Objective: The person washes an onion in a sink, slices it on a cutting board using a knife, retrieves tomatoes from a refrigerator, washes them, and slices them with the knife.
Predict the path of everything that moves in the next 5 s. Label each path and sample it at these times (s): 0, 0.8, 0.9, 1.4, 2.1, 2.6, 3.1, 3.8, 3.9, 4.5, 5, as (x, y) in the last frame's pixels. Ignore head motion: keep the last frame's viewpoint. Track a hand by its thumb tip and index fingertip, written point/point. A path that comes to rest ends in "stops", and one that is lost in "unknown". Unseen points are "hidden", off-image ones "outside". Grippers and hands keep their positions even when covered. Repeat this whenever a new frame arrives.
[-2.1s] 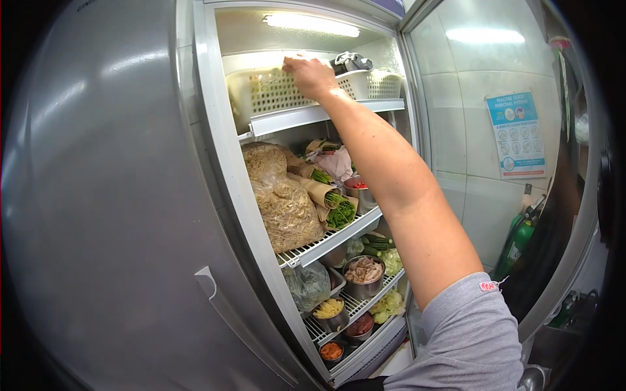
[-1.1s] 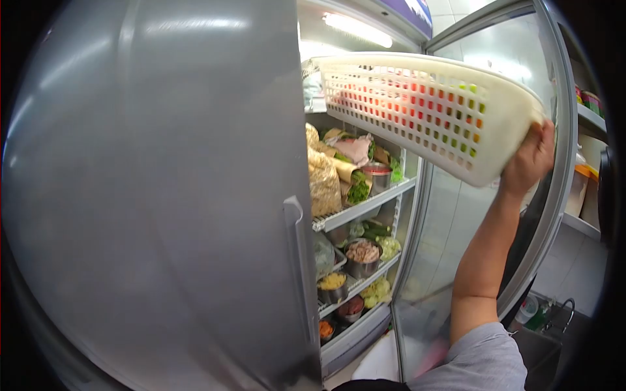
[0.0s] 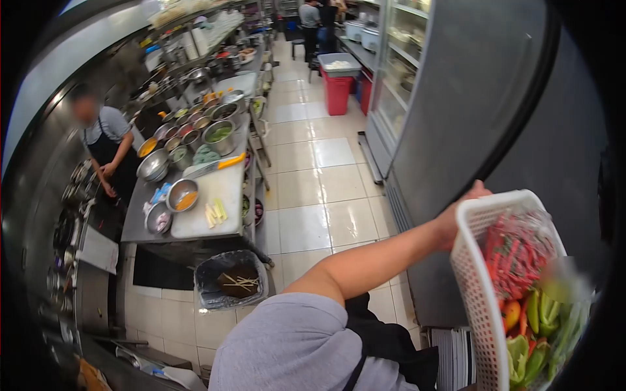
white plastic vegetable basket: (518, 293) (262, 192) (255, 188) (251, 167) (249, 165) (244, 166) (243, 170) (240, 175) (239, 177) (238, 173) (238, 170)
bunch of lemongrass stalks: (215, 212) (215, 212) (215, 212) (215, 212) (215, 212) (210, 212) (205, 211) (165, 217) (166, 219) stops
left hand: (473, 178)/(499, 203) (213, 192)/(219, 187) (211, 193)/(215, 187) (211, 175)/(215, 170) (216, 207)/(200, 210) (220, 205)/(205, 208) (206, 216)/(201, 216) (160, 219)/(156, 217) (159, 214)/(154, 211) (223, 188)/(206, 178) (227, 190)/(209, 180)

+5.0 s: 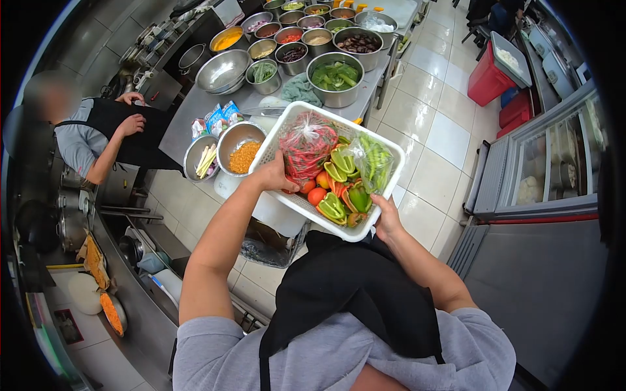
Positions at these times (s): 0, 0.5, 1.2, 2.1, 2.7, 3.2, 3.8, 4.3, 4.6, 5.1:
white plastic vegetable basket: (328, 170) (330, 172) (331, 172) (328, 171) (335, 172) (334, 175) (344, 180) (390, 254) (397, 305) (367, 324)
red tomato: hidden (286, 187) hidden (266, 205) (257, 203) stops
left hand: (298, 191)/(281, 151) (300, 181)/(278, 154) (285, 195)/(282, 187) (277, 205)/(254, 186) (246, 209)/(233, 200) (270, 179)/(262, 167) (285, 179)/(280, 171) (326, 223)/(333, 206) (340, 268)/(352, 252) (322, 297)/(326, 288)
right hand: (371, 196)/(375, 183) (376, 194)/(377, 182) (376, 194)/(378, 182) (377, 194)/(370, 188) (389, 200)/(381, 188) (391, 201)/(385, 189) (392, 216)/(399, 200) (426, 323)/(436, 303) (417, 370)/(433, 350) (386, 359)/(399, 352)

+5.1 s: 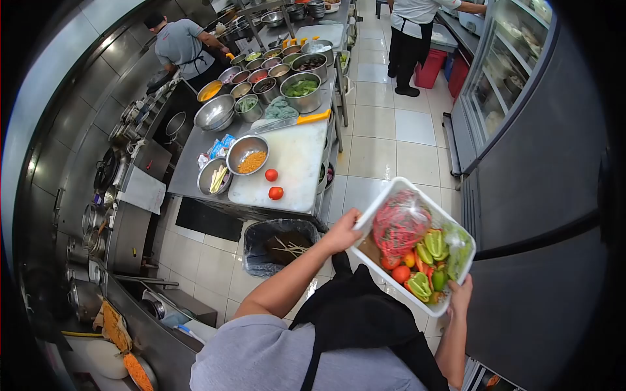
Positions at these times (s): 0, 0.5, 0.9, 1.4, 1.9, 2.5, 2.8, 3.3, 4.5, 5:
white plastic vegetable basket: (412, 245) (344, 175) (333, 161) stops
red tomato: (276, 193) (276, 192) (275, 192) (266, 194) (260, 192) (259, 180) stops
red tomato: (401, 274) (401, 274) (401, 274) (401, 274) (401, 274) (401, 274) (401, 274) (401, 274) hidden (268, 184)
left hand: (360, 234)/(360, 222) (282, 178)/(275, 171) (282, 194)/(267, 187) (273, 199)/(260, 189) (268, 195)/(254, 188) (256, 187)/(244, 179) (298, 167)/(298, 159) (310, 162)/(308, 156) (325, 175)/(316, 157) (275, 190)/(265, 179)
right hand: (449, 282)/(457, 269) (391, 186)/(394, 175) (369, 164)/(372, 152) (368, 163)/(371, 152) (368, 163)/(371, 152) (364, 167)/(368, 159) stops

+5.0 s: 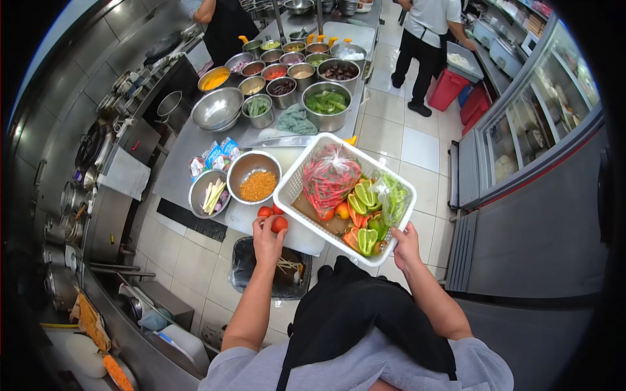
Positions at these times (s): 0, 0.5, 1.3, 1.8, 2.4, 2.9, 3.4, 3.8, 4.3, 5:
white plastic vegetable basket: (345, 198) (346, 198) (422, 242) (493, 372) hidden hidden hidden hidden hidden hidden
left hand: (286, 232)/(276, 217) (279, 201)/(269, 207) (385, 206)/(391, 194) (540, 266)/(546, 267) unknown
right hand: (392, 228)/(395, 218) (393, 229)/(397, 219) (476, 304)/(477, 296) unknown

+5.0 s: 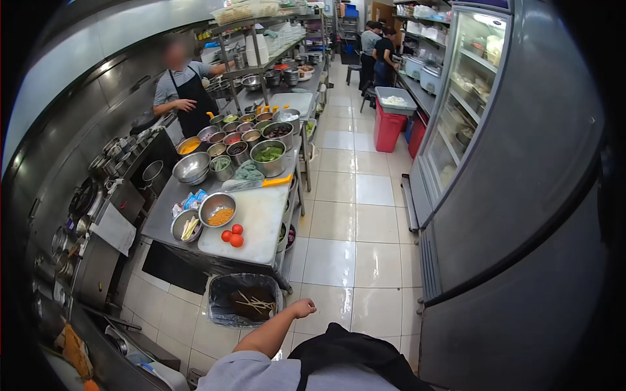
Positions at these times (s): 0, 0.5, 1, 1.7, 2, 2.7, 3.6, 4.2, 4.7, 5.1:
red tomato: (237, 230) (237, 230) (237, 230) (237, 230) (237, 230) (237, 230) (237, 230) (242, 223) (240, 230) (214, 285)
red tomato: (227, 236) (227, 236) (227, 236) (227, 236) (227, 236) (227, 236) (227, 236) (222, 232) (212, 275) (189, 359)
red tomato: (236, 240) (236, 240) (236, 240) (236, 240) (230, 243) (230, 242) (191, 279) (207, 282) (221, 284) (203, 362)
left hand: (317, 310)/(313, 309) (316, 296)/(312, 292) (248, 310)/(246, 307) (246, 273)/(247, 270) (236, 247)/(225, 242) (236, 243)/(228, 237) (182, 276)/(183, 275) (233, 239)/(226, 227) (218, 274)/(208, 266) (185, 356)/(179, 354)

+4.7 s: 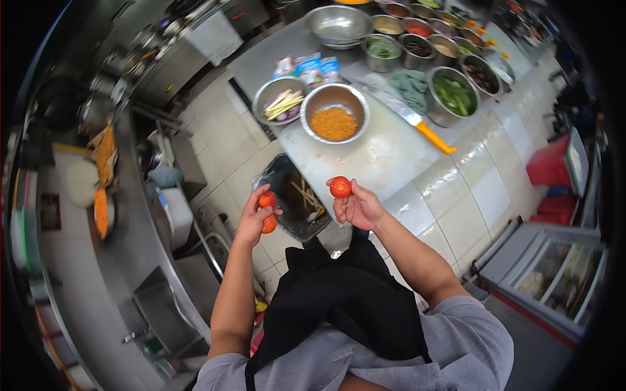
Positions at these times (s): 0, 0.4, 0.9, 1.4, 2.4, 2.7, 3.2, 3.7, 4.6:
red tomato: (339, 187) (259, 230) (170, 309) (161, 311) (148, 314) (155, 326) (153, 318) hidden hidden
red tomato: (266, 200) (191, 267) (174, 344) (191, 366) hidden hidden hidden hidden hidden
red tomato: (268, 224) (200, 282) (184, 349) (197, 368) hidden hidden hidden hidden hidden
chrome faucet handle: hidden hidden (131, 352) (136, 339) (142, 334) stops
left hand: (272, 209)/(269, 186) (183, 270)/(181, 258) (168, 350)/(165, 344) (184, 370)/(185, 367) (142, 319)/(141, 318) (148, 329)/(149, 331) (149, 327)/(150, 325) (158, 328)/(159, 328) (141, 322)/(142, 323)
right hand: (354, 178)/(328, 185) (253, 238)/(249, 228) (158, 309)/(163, 312) (143, 332)/(137, 326) (136, 318)/(145, 320) (145, 333)/(153, 334) (143, 323)/(148, 324) (148, 329)/(147, 330) (161, 322)/(161, 321)

